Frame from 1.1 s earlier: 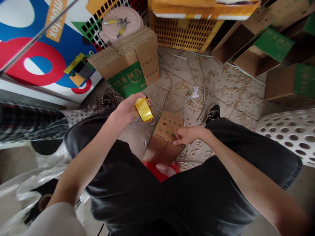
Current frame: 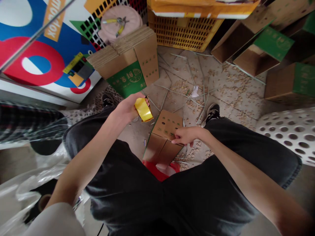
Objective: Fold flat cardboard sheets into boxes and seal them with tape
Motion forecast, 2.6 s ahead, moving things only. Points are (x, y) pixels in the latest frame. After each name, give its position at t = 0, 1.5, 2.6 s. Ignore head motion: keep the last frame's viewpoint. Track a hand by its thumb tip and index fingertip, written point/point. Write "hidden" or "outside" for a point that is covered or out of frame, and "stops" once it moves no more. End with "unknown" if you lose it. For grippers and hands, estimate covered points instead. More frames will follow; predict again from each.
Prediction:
right hand: (172, 143)/(179, 144) (180, 123)/(180, 123) (179, 131)/(166, 122)

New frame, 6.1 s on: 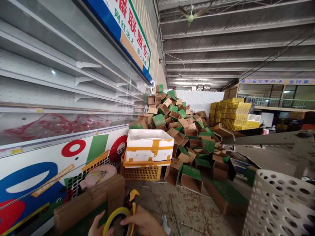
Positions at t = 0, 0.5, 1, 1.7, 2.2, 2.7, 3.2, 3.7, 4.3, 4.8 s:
yellow tape dispenser: (123, 218) (133, 204) (141, 192) (143, 196) (142, 204) (140, 215) (138, 227) outside outside outside
brown and green cardboard box: (94, 215) (93, 213) (93, 212) (94, 214) (95, 217) (97, 219) (106, 217) (129, 233) outside outside

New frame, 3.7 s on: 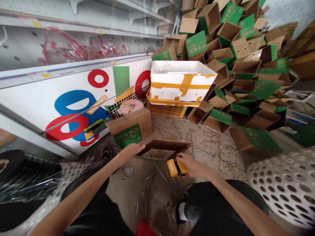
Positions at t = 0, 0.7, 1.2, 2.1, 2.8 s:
yellow tape dispenser: (177, 168) (161, 220) (176, 186) (156, 172) (172, 160)
brown and green cardboard box: (162, 149) (152, 172) (152, 171) (156, 170) (152, 176)
left hand: (135, 151)/(143, 149) (135, 158)/(140, 152) (136, 157)/(137, 151) (148, 170)/(143, 172) (154, 162)/(156, 157)
right hand: (183, 173)/(176, 164) (173, 225)/(161, 212) (173, 189)/(180, 181) (154, 178)/(160, 172) (171, 156)/(177, 157)

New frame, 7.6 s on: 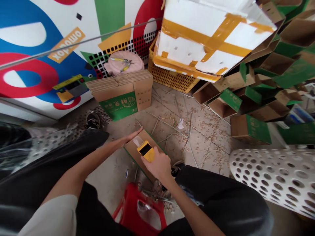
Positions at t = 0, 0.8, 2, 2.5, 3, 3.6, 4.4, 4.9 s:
yellow tape dispenser: (146, 152) (147, 155) (163, 177) (177, 193) (189, 178) (206, 157) (202, 136) (198, 137)
brown and green cardboard box: (144, 152) (148, 153) (147, 156) (149, 157) (149, 155) (147, 157) (146, 153) (140, 140)
left hand: (143, 127)/(146, 133) (145, 132)/(150, 127) (163, 152)/(164, 149) (164, 153)/(163, 149) (164, 154)/(162, 150) (165, 154)/(162, 150) (149, 166)/(153, 151) (138, 138)/(129, 118)
right hand: (143, 157)/(153, 153) (146, 162)/(155, 156) (162, 186)/(168, 177) (177, 203)/(181, 192) unknown

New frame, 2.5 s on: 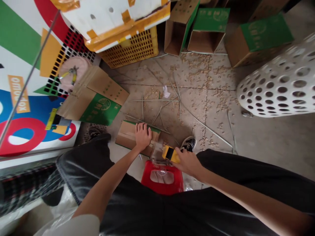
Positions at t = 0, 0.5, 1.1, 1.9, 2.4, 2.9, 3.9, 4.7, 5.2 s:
yellow tape dispenser: (171, 154) (170, 138) (169, 113) (151, 97) (149, 100) (146, 102) (147, 103) stops
brown and green cardboard box: (138, 138) (136, 137) (136, 139) (132, 137) (122, 130) stops
left hand: (150, 129)/(149, 126) (149, 129)/(149, 127) (149, 130)/(148, 127) (142, 145)/(138, 132) (119, 129)/(100, 119) (112, 123)/(99, 119) (114, 126)/(99, 118) (116, 123)/(103, 120) (109, 122)/(104, 121)

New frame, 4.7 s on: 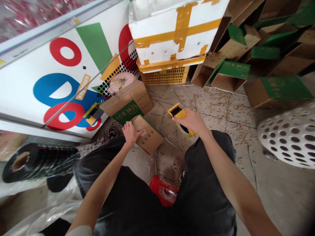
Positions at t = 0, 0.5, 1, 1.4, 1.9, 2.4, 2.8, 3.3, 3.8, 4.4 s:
left hand: (143, 127)/(132, 122) (138, 125)/(134, 123) (133, 123)/(132, 123) (139, 125)/(137, 121) (137, 129)/(136, 119) (136, 131)/(137, 119) (135, 132)/(137, 119) (136, 131)/(137, 119) (137, 130)/(137, 121) (139, 129)/(137, 122)

